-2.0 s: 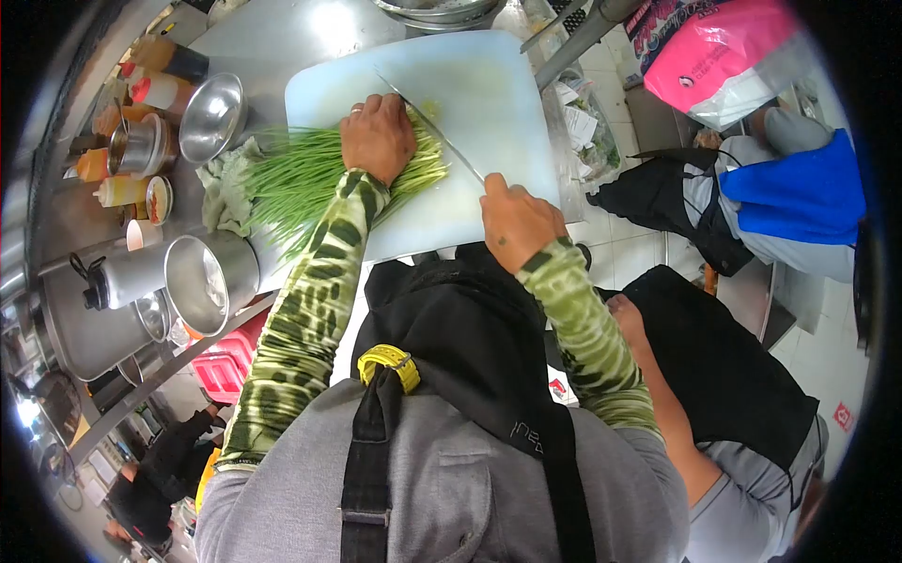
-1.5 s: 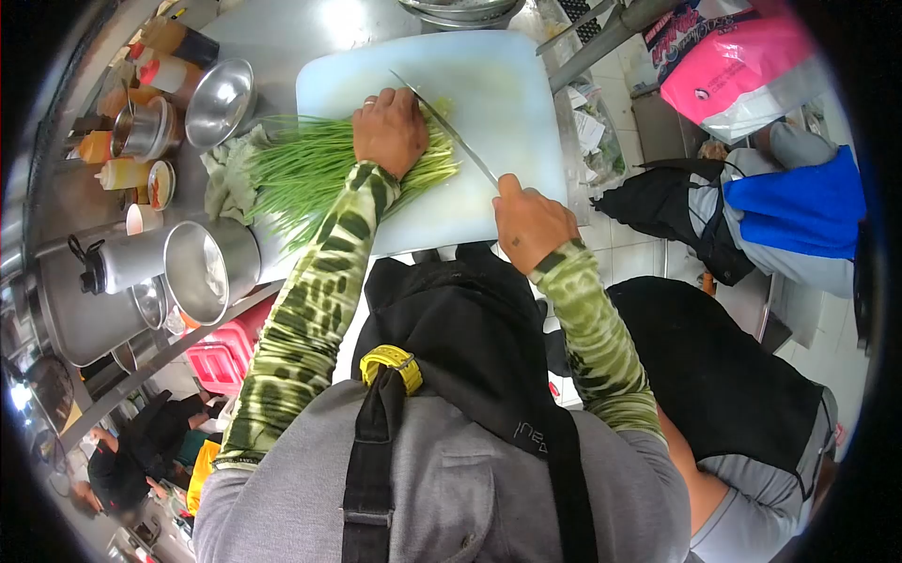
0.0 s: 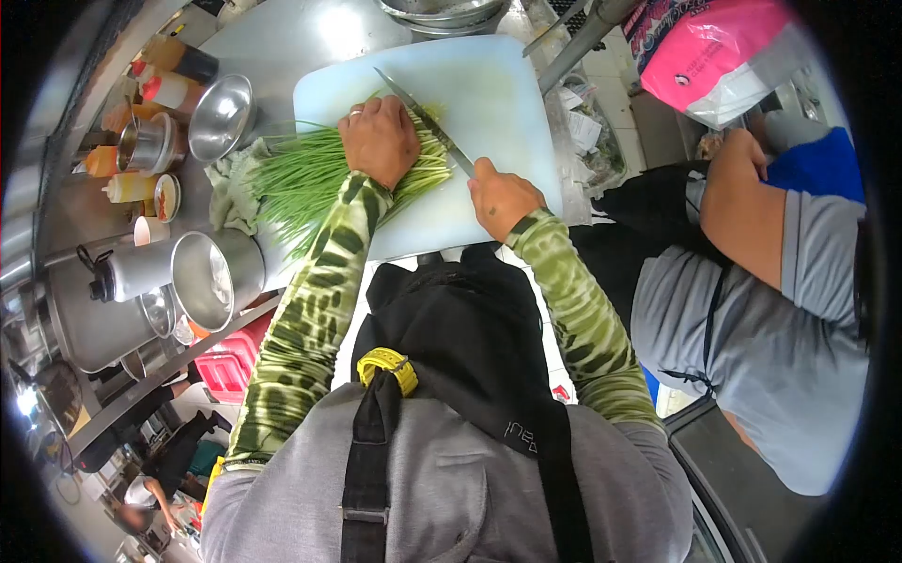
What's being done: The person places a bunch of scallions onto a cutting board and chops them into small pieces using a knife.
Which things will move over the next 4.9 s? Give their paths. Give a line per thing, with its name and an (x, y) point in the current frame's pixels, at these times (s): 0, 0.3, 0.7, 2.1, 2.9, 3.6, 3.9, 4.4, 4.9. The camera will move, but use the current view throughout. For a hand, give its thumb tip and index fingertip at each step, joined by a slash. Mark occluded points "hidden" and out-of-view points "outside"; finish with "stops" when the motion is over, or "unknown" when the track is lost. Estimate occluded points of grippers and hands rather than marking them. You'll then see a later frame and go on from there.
left hand: (402, 110)/(396, 109) (395, 104)/(388, 95) (393, 114)/(389, 111) (396, 119)/(393, 117) (394, 120)/(391, 117) (395, 116)/(391, 115) (414, 122)/(395, 107) (418, 185)/(392, 116) (414, 168)/(383, 111)
right hand: (475, 184)/(487, 182) (475, 189)/(489, 189) (474, 182)/(489, 181) (489, 200)/(505, 198) (468, 183)/(481, 181) (469, 186)/(482, 183) (469, 185)/(482, 181) (476, 188)/(488, 179) (462, 194)/(474, 185)

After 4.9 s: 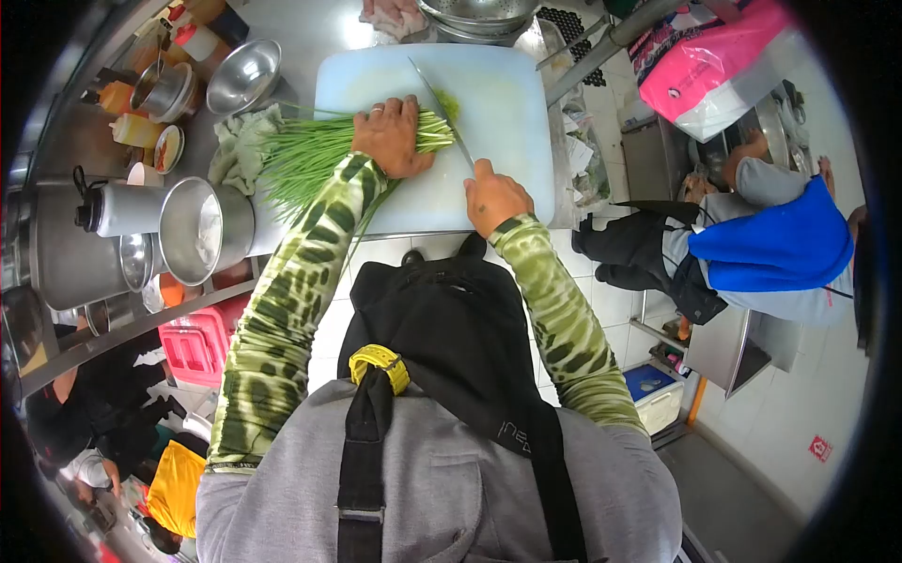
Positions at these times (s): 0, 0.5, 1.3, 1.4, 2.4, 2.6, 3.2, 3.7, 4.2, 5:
chef's knife: (445, 117) (444, 117) (448, 116) (447, 119) (455, 123) (453, 129) (453, 130) (473, 129) (487, 124) (486, 120)
bunch of green scallions: (342, 151) (343, 156) (344, 160) (344, 159) (348, 152) (347, 152) (347, 152) (347, 152) (363, 155) (363, 155)
left hand: (427, 155)/(408, 98) (431, 121)/(406, 94) (425, 118)/(421, 108) (425, 118)/(421, 106) (429, 119)/(426, 110) (431, 122)/(429, 111) (429, 122)/(427, 113) (431, 121)/(426, 112) (425, 86)/(413, 83) (406, 72)/(406, 57)
right hand: (469, 184)/(481, 178) (469, 180)/(481, 177) (477, 185)/(489, 184) (478, 191)/(492, 190) (484, 196)/(498, 194) (482, 203)/(497, 202) (480, 198)/(494, 198) (495, 205)/(510, 207) (503, 200)/(518, 201) (506, 200)/(521, 201)

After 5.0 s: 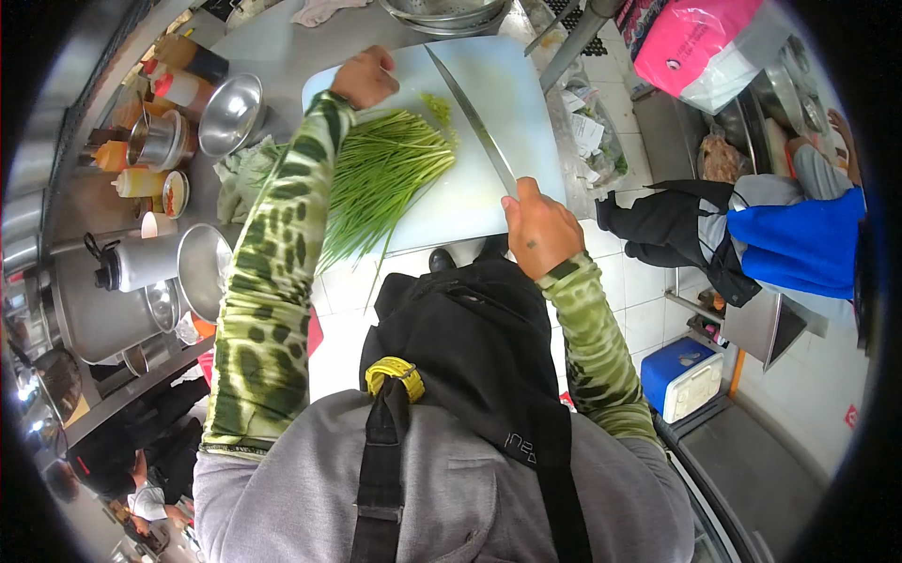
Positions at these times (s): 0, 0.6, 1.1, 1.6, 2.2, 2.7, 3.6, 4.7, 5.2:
chef's knife: (474, 120) (462, 135) (454, 153) (443, 138) (444, 144) (451, 154) (438, 135) (448, 151) (433, 130)
left hand: (387, 80)/(386, 65) (416, 119)/(413, 112) (425, 134)/(421, 125) stops
right hand: (508, 202)/(524, 201) (498, 213)/(514, 210) (494, 228)/(510, 227) (477, 206)/(491, 203) (481, 212)/(494, 211) (491, 228)/(507, 228) (473, 199)/(486, 198) (488, 228)/(503, 227) (466, 192)/(480, 191)

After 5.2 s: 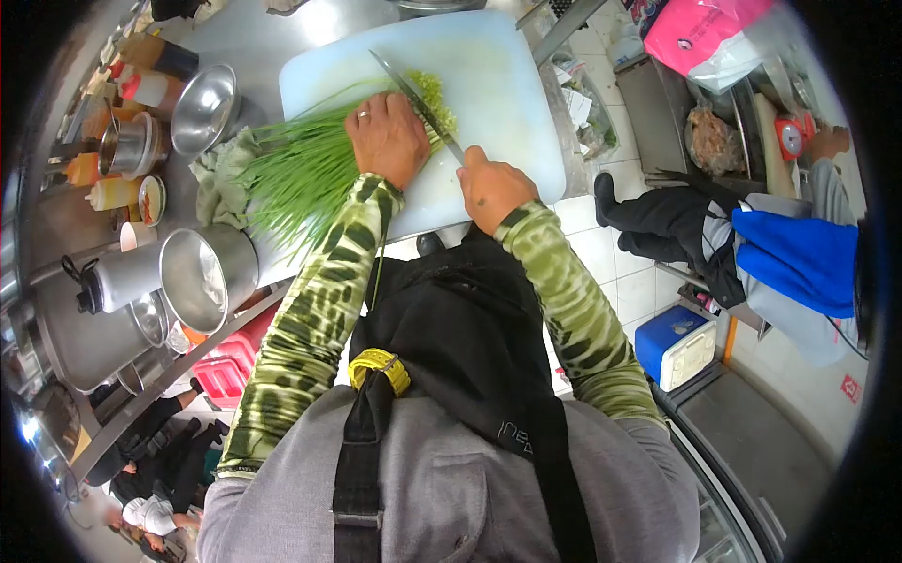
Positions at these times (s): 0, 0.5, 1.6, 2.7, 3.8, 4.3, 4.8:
chef's knife: (423, 108) (452, 101) (443, 108) (444, 108) (435, 110) (427, 116) (429, 121)
left hand: (407, 117)/(403, 103) (418, 94)/(416, 89) (394, 103)/(385, 102) (414, 121)/(387, 95) (388, 109)/(384, 103) stops
right hand: (462, 173)/(476, 171) (489, 180)/(505, 176) (483, 182)/(500, 180) (488, 183)/(504, 179) (480, 185)/(498, 183) stops

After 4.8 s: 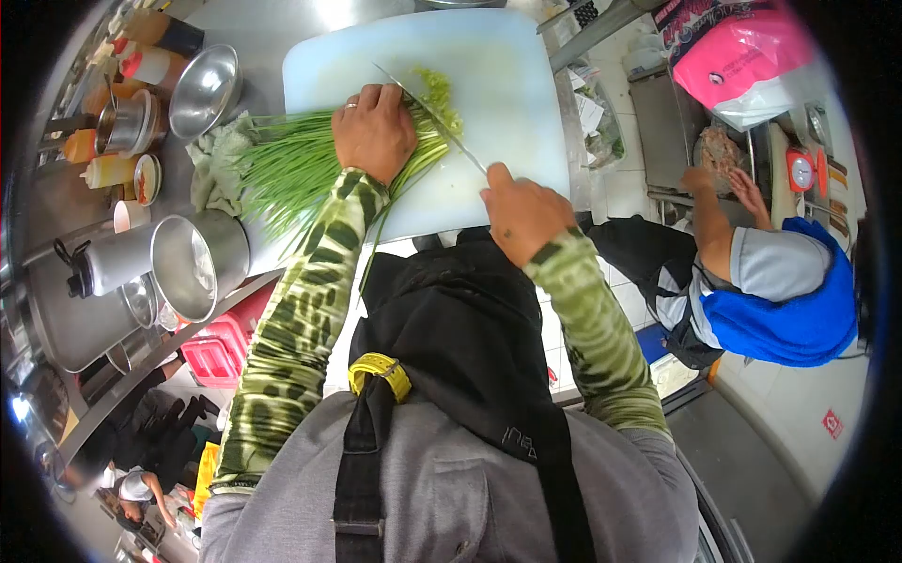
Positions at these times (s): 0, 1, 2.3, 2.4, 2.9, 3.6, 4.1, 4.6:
chef's knife: (435, 120) (413, 99) (434, 120) (429, 118) (413, 96) (428, 118) (405, 103) (425, 106)
left hand: (398, 106)/(396, 95) (396, 102)/(394, 95) (390, 105)/(388, 98) (392, 107)/(388, 100) (383, 101)/(383, 95) (386, 104)/(384, 98) (384, 99)/(381, 96) (384, 82)/(374, 80)
right hand: (487, 194)/(502, 192) (465, 160)/(480, 158) (498, 186)/(514, 180) (491, 182)/(507, 176) (470, 155)/(483, 152) (494, 180)/(512, 176) (464, 155)/(476, 149) (475, 164)/(488, 160)

